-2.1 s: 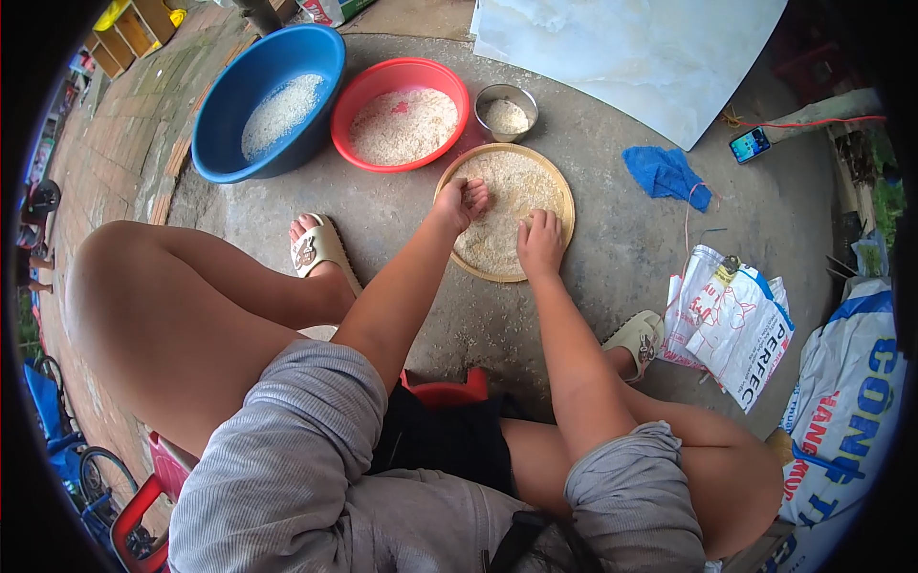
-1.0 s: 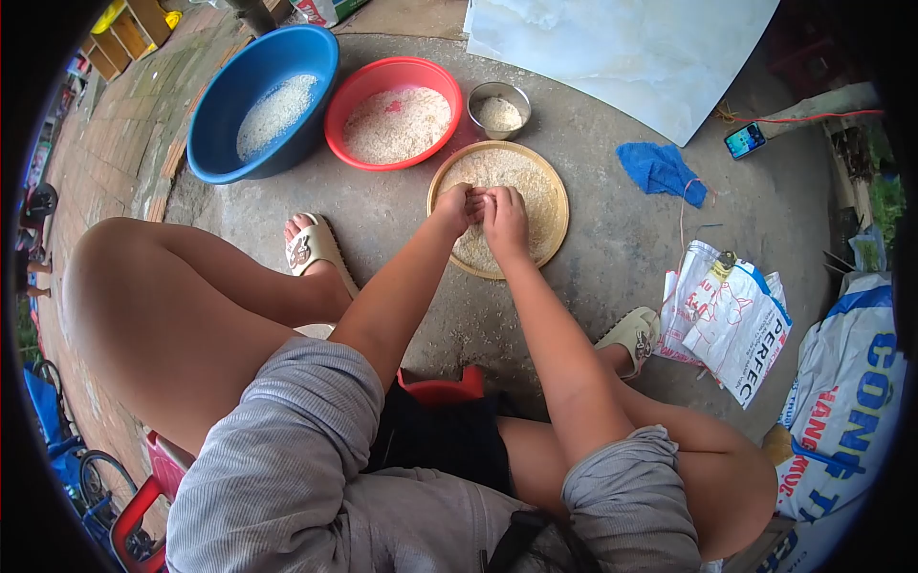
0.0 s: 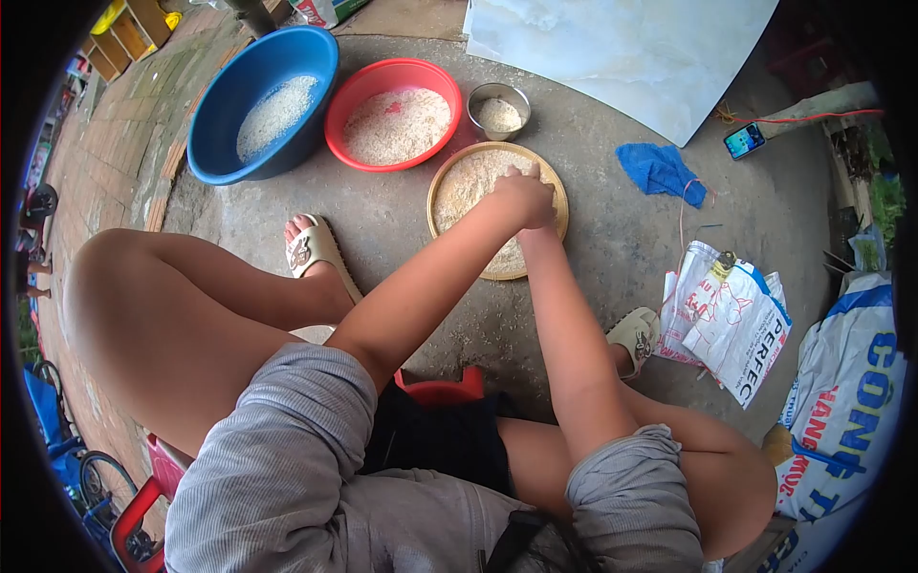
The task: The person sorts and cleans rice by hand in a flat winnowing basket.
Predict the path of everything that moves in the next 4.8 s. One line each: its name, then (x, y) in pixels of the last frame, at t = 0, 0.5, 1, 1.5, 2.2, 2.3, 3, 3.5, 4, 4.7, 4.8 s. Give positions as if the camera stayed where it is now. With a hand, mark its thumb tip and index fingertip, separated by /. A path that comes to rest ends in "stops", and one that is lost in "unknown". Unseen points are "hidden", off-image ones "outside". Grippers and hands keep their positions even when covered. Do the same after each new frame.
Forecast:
left hand: (562, 216)/(544, 213) outside (536, 73)/(540, 77) (477, 154)/(501, 154) (478, 150)/(492, 153) (480, 141)/(492, 145) (499, 193)/(507, 210) (508, 175)/(515, 193) (468, 181)/(469, 175) (461, 227)/(462, 221) (475, 214)/(474, 210)
right hand: (535, 181)/(514, 177) (532, 198)/(519, 198) (532, 174)/(517, 170) (481, 168)/(473, 162) (536, 210)/(537, 200) (544, 221)/(543, 215) (522, 212)/(523, 208) (528, 187)/(506, 184) (529, 204)/(515, 201) stops

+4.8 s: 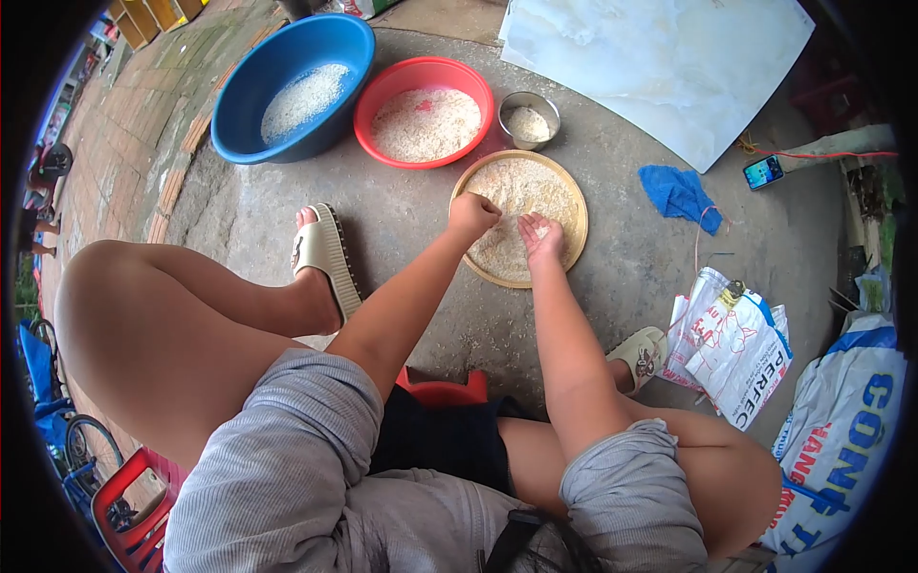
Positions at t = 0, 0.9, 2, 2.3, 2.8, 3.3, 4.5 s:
left hand: (497, 220)/(496, 216) (515, 217)/(514, 210) (519, 224)/(520, 196) stops
right hand: (550, 220)/(532, 214) (546, 222)/(537, 223) (541, 190)/(539, 189) (538, 123)/(539, 122) (560, 109)/(541, 119) (539, 209)/(541, 200) (533, 231)/(535, 222)

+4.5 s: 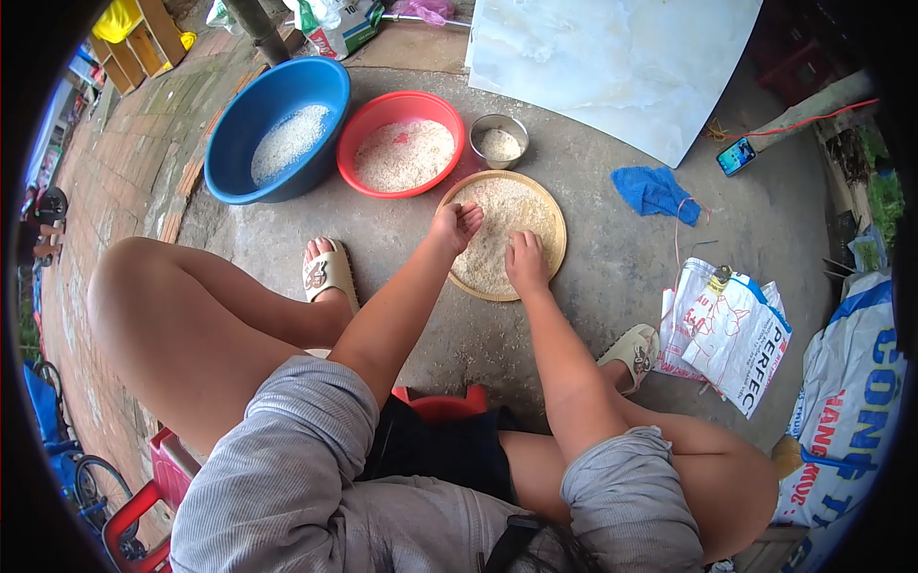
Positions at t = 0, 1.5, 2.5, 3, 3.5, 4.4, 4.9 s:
left hand: (456, 206)/(474, 205) (477, 214)/(491, 217) (476, 212)/(488, 215) (475, 214)/(484, 212) (471, 220)/(481, 219) (479, 212)/(491, 214) (499, 187)/(493, 209)
right hand: (512, 245)/(513, 235) (512, 241)/(515, 232) (552, 248)/(553, 249) (504, 264)/(515, 255) (495, 273)/(505, 260) (486, 218)/(492, 218) (518, 210)/(493, 214)

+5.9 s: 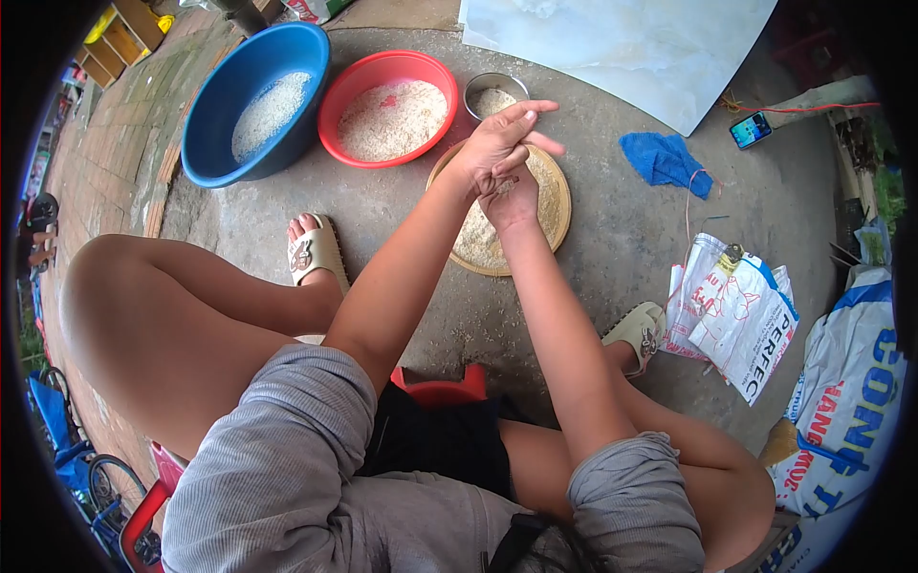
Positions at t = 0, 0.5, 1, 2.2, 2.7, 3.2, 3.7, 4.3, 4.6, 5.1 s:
round woven winnowing basket of rice: (498, 206) (498, 206) (498, 206) (498, 206) (498, 206) (499, 204) (571, 88) (527, 94) (556, 98) (564, 107)
left hand: (529, 109)/(554, 117) (539, 141)/(556, 123) (518, 149)/(526, 138) (479, 178)/(490, 151) (482, 168)/(486, 150) (435, 183)/(427, 172) (484, 16)/(458, 17) (407, 10)/(397, 31) (464, 14)/(446, 30) (474, 35)/(460, 51)
right hand: (520, 153)/(505, 154) (531, 139)/(505, 119) (526, 149)/(510, 121) (486, 73)/(486, 92) (494, 97)/(496, 90) (562, 208)/(573, 200) (657, 114)/(656, 121) (669, 107)/(653, 127) (668, 114)/(654, 129) (663, 114)/(650, 125)

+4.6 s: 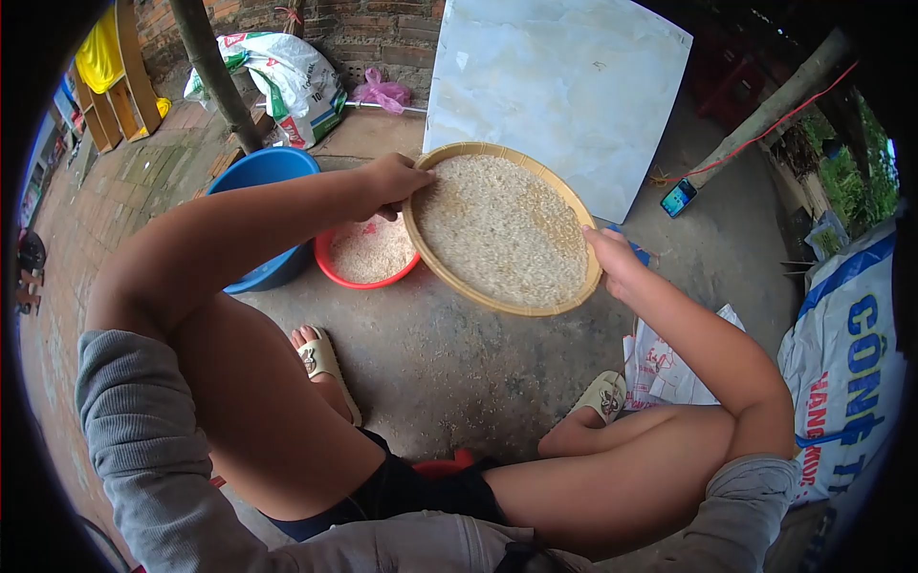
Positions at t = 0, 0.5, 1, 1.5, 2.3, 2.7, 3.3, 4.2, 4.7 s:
round woven winnowing basket of rice: (502, 228) (509, 232) (503, 226) (515, 229) (476, 214) (499, 227) (483, 228) (518, 248) (523, 255)
left hand: (436, 177)/(423, 185) (443, 191)/(433, 200) (437, 184)/(427, 195) (449, 190)/(438, 200) (419, 156)/(408, 174) (436, 175)/(420, 199) (428, 175)/(406, 194) (466, 225)/(432, 234) (468, 245)/(429, 240)
right hand: (584, 224)/(576, 237) (582, 223)/(575, 233) (574, 214)/(567, 224) (591, 214)/(587, 228) (558, 222)/(560, 234) (576, 227)/(582, 236) (550, 249)/(567, 245) (589, 232)/(597, 242) (596, 233)/(598, 246)

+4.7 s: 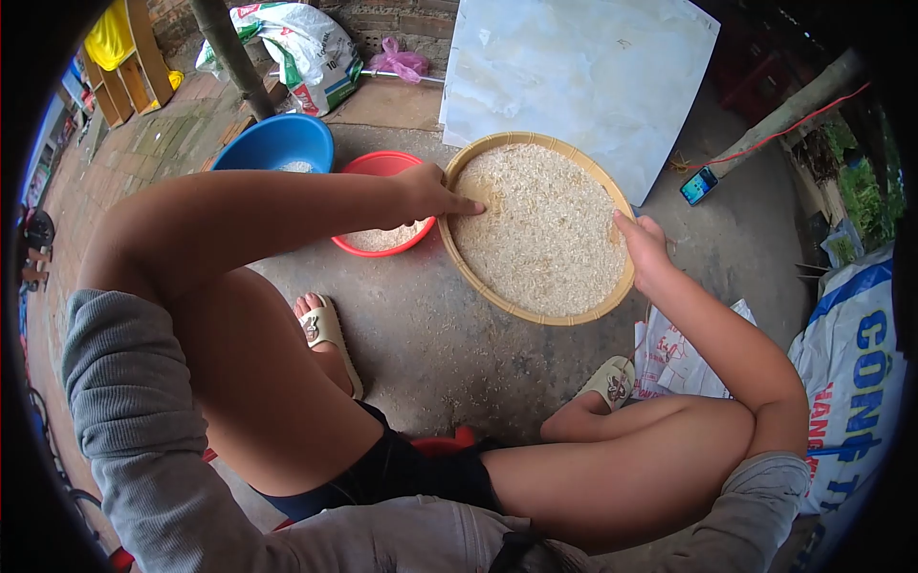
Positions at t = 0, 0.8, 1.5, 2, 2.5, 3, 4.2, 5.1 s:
round woven winnowing basket of rice: (538, 228) (489, 214) (508, 215) (501, 210) (501, 217) (507, 213) (493, 288) (463, 289)
left hand: (480, 212)/(440, 207) (427, 157)/(408, 176) (448, 177)/(421, 187) (436, 152)/(417, 170) (434, 160)/(422, 178) (436, 148)/(420, 168) (440, 263)/(430, 268) (452, 262)/(442, 239)
right hand: (615, 210)/(616, 224) (568, 222)/(582, 229) (582, 210)/(589, 222) (590, 210)/(588, 226) (592, 217)/(581, 225) (593, 218)/(582, 230) (546, 300)/(551, 302) (516, 303)/(524, 302)

